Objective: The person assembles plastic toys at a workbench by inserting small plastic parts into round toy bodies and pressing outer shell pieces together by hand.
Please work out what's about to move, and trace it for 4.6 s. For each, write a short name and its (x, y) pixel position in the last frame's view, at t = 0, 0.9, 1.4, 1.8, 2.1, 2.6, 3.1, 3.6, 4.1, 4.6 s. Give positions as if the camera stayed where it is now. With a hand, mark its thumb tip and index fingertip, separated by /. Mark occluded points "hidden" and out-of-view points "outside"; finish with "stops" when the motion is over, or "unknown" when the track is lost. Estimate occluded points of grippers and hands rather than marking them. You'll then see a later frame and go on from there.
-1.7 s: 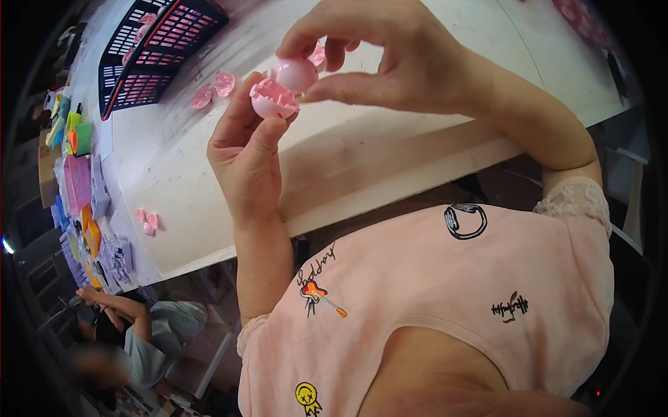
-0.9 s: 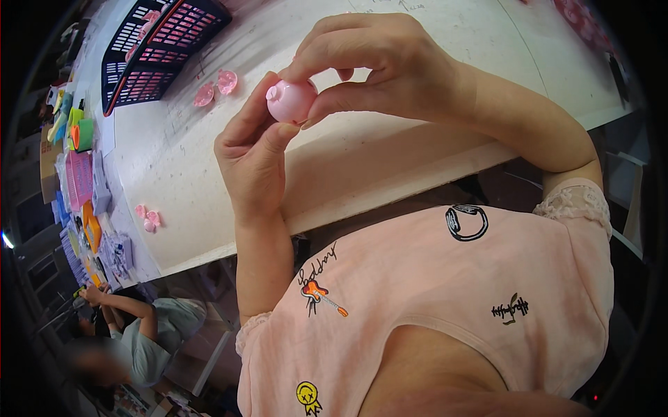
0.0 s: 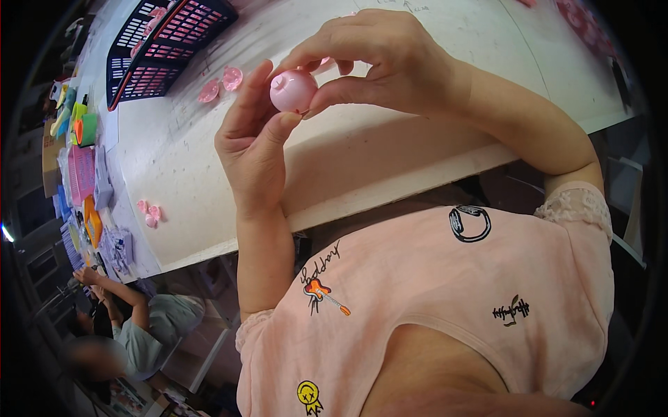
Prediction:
pink round toy body: (291, 94) (277, 95) (288, 102) (277, 108) (286, 114) (276, 99) (284, 96) (289, 62) (301, 24) (320, 41)
pink half shell: (297, 85) (283, 90) (295, 96) hidden hidden hidden hidden hidden hidden hidden
small red cap: hidden hidden hidden hidden outside hidden hidden hidden outside (328, 19)
left hand: (289, 110)/(266, 68) (260, 108)/(265, 75) (279, 112)/(270, 72) (268, 125)/(262, 82) (278, 126)/(273, 87) (270, 109)/(266, 77) (276, 104)/(273, 73) (272, 69)/(283, 34) (286, 29)/(299, 7) (314, 39)/(320, 17)
right hand: (319, 90)/(297, 64) (309, 102)/(290, 84) (324, 105)/(301, 80) outside outside outside outside outside outside (341, 16)/(326, 11)

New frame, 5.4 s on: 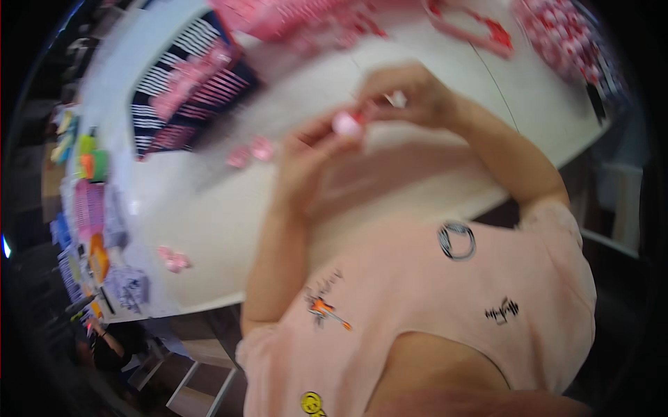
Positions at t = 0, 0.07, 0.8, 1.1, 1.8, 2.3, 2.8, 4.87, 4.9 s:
pink round toy body: (348, 125) (353, 127) (358, 141) (360, 143) (359, 143) (357, 154) (351, 155) (332, 124) (334, 123)
small red cap: (360, 117) (366, 119) hidden hidden hidden hidden hidden (343, 114) (343, 114)
left hand: (353, 134)/(352, 110) (357, 137)/(356, 114) (357, 144)/(362, 125) (363, 143)/(368, 127) (363, 148)/(365, 129) (353, 155)/(355, 136) (346, 153)/(349, 135) (345, 136)/(331, 105) (344, 137)/(328, 107)
right hand: (368, 120)/(361, 110) (370, 124)/(363, 114) (376, 136)/(365, 128) (379, 140)/(369, 131) (381, 141)/(368, 134) (375, 151)/(362, 145) (369, 153)/(359, 145) (363, 119)/(349, 105) (361, 117)/(347, 104)

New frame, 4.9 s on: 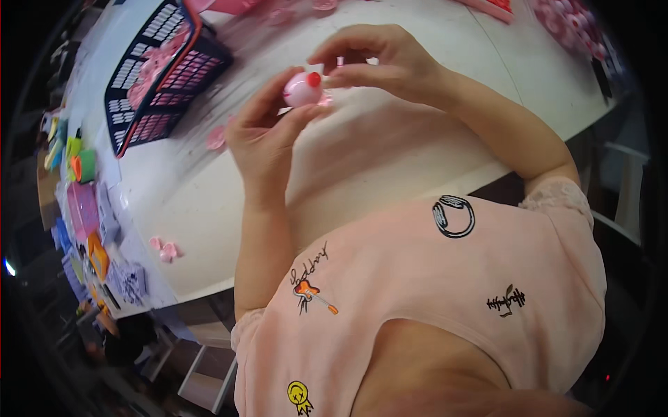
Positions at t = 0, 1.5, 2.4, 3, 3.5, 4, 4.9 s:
pink round toy body: (303, 91) (286, 87) (279, 95) (273, 83) (299, 94) (303, 94) (307, 94)
small red cap: (314, 79) (283, 73) hidden hidden hidden hidden hidden
red plastic stem: hidden hidden hidden hidden (344, 67) (336, 73) (336, 80)
left hand: (315, 106)/(295, 73) (287, 91)/(279, 66) (270, 100)/(268, 77) (270, 95)/(261, 64) (281, 101)/(288, 71) (284, 100)/(294, 70) (291, 98)/(301, 72)
right hand: (334, 82)/(318, 68) (319, 80)/(320, 81) outside outside (351, 82)/(343, 69) (349, 82)/(340, 71) (353, 87)/(342, 72)

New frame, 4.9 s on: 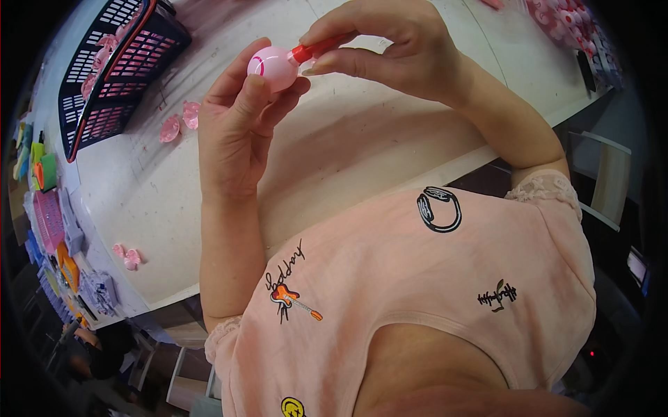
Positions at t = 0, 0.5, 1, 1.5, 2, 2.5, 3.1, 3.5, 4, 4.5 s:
pink round toy body: (272, 69) (276, 71) (279, 73) (278, 73) (276, 72) (276, 71) (277, 72) (278, 74) (285, 88) (277, 67)
small red cap: hidden hidden (254, 82) (252, 83) (250, 83) (250, 83) (252, 82) (253, 84) (261, 98) hidden
red plastic stem: (309, 50) (311, 55) (312, 60) (308, 60) (309, 60) (309, 58) (310, 60) (310, 63) (314, 80) (308, 53)
left hand: (254, 73)/(267, 45) (263, 71)/(272, 46) (268, 72)/(274, 46) (261, 70)/(277, 53) (270, 72)/(270, 49) (273, 75)/(268, 47) (274, 73)/(272, 51) (277, 77)/(273, 50) (290, 91)/(286, 63) (248, 63)/(283, 56)
right hand: (329, 58)/(318, 40) (331, 59)/(334, 45) (339, 60)/(332, 49) (327, 53)/(341, 57) (326, 61)/(344, 53) (325, 64)/(344, 58) (326, 62)/(347, 59) (323, 61)/(347, 60) (326, 88)/(325, 73) (313, 62)/(296, 43)

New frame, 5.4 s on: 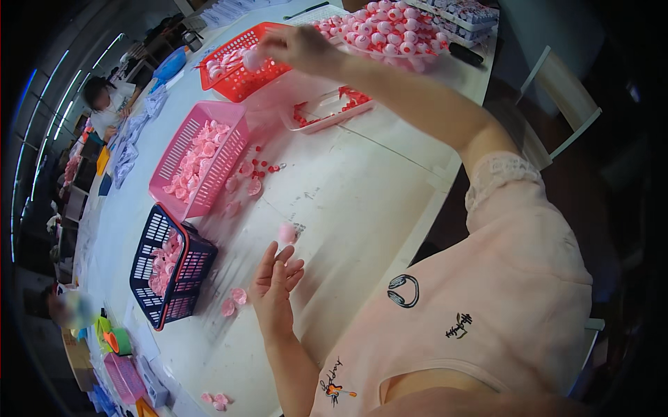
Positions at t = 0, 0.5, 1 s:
left hand: (274, 262)/(273, 246) (324, 332)/(331, 295) (339, 411)/(358, 410)
right hand: (261, 57)/(264, 49) (253, 214)/(239, 207) (276, 258)/(266, 254)

